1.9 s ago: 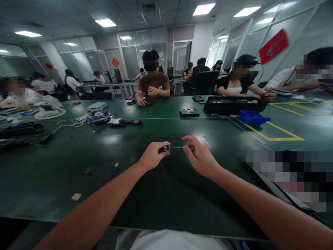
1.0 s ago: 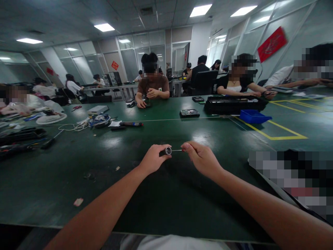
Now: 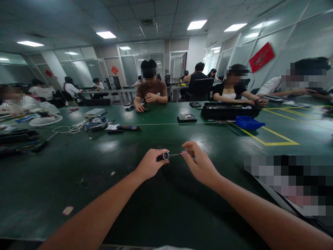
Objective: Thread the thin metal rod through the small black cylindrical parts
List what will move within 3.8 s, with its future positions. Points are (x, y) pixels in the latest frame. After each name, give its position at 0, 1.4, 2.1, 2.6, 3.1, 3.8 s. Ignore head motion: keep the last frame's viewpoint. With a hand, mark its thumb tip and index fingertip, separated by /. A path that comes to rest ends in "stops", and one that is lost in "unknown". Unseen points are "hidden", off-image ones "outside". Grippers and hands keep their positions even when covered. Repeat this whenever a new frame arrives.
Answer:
small black cylinder with silver rim: (164, 156) (165, 158) (164, 157) (159, 152) (166, 155) (143, 145)
thin metal rod with handle: (181, 154) (181, 152) (183, 151) (185, 148) (186, 147) (184, 149)
left hand: (168, 161)/(170, 153) (169, 164)/(171, 154) (167, 163)/(169, 154) (166, 154)/(164, 148) (168, 158)/(170, 154) (148, 146)/(149, 146)
right hand: (183, 152)/(181, 147) (184, 149)/(183, 151) (185, 148)/(184, 150) (187, 146)/(185, 147) (189, 144)/(186, 145) (187, 147)/(185, 148)

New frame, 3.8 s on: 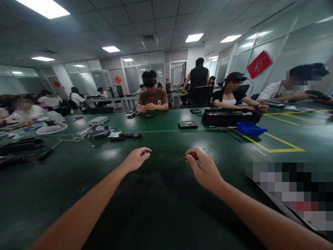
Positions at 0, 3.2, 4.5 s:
thin metal rod with handle: (185, 158) (182, 163) (182, 164)
right hand: (188, 155)/(186, 156) (185, 161)/(183, 161) (184, 162)/(182, 161)

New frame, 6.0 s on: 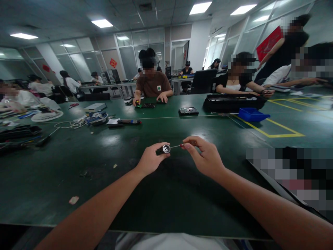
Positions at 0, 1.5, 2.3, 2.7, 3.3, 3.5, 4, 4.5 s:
right hand: (186, 144)/(183, 142) (181, 150)/(182, 151) (183, 146)/(179, 146) (184, 145)/(180, 141) (186, 141)/(181, 145) (186, 143)/(180, 141) (183, 144)/(182, 142) (188, 136)/(186, 139)

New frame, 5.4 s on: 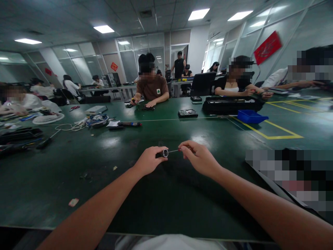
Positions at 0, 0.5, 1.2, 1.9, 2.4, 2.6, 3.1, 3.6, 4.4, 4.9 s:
left hand: (167, 158)/(169, 150) (166, 158)/(169, 149) (166, 158)/(168, 149) (166, 158)/(168, 148) (166, 157)/(168, 148) (166, 156)/(169, 147) (166, 158)/(169, 149) (166, 158)/(168, 150) (171, 157)/(170, 153) (172, 163)/(173, 158)
right hand: (182, 147)/(179, 150) (181, 147)/(177, 150) (181, 149)/(176, 147) (181, 149)/(180, 144) (182, 145)/(181, 145) (188, 137)/(186, 143) (184, 140)/(182, 144) stops

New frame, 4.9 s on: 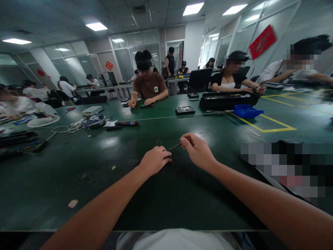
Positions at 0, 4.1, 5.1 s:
small black cylinder with silver rim: hidden (79, 149) (163, 148)
left hand: (170, 160)/(171, 155) (85, 147)/(90, 147) (166, 153)/(168, 147)
right hand: (182, 138)/(180, 141) (177, 142)/(177, 144) (188, 135)/(184, 134)

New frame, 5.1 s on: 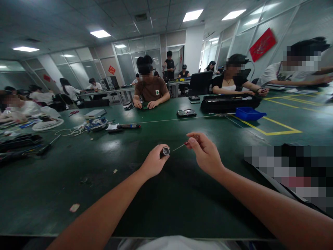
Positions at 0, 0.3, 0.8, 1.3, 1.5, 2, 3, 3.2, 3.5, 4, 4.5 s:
thin metal rod with handle: (185, 144) (179, 146) (179, 149) (178, 150) (180, 149) (180, 151) (177, 151) (179, 153) (179, 152) (179, 152) (179, 149)
right hand: (190, 139)/(186, 137) (184, 144)/(180, 142) (179, 149)/(183, 151) (180, 147)/(177, 147) (181, 149)/(177, 145) (181, 149)/(175, 144) (178, 151)/(174, 141) (181, 146)/(176, 142) (180, 150)/(176, 142) (180, 147)/(175, 144) (180, 148)/(177, 141)

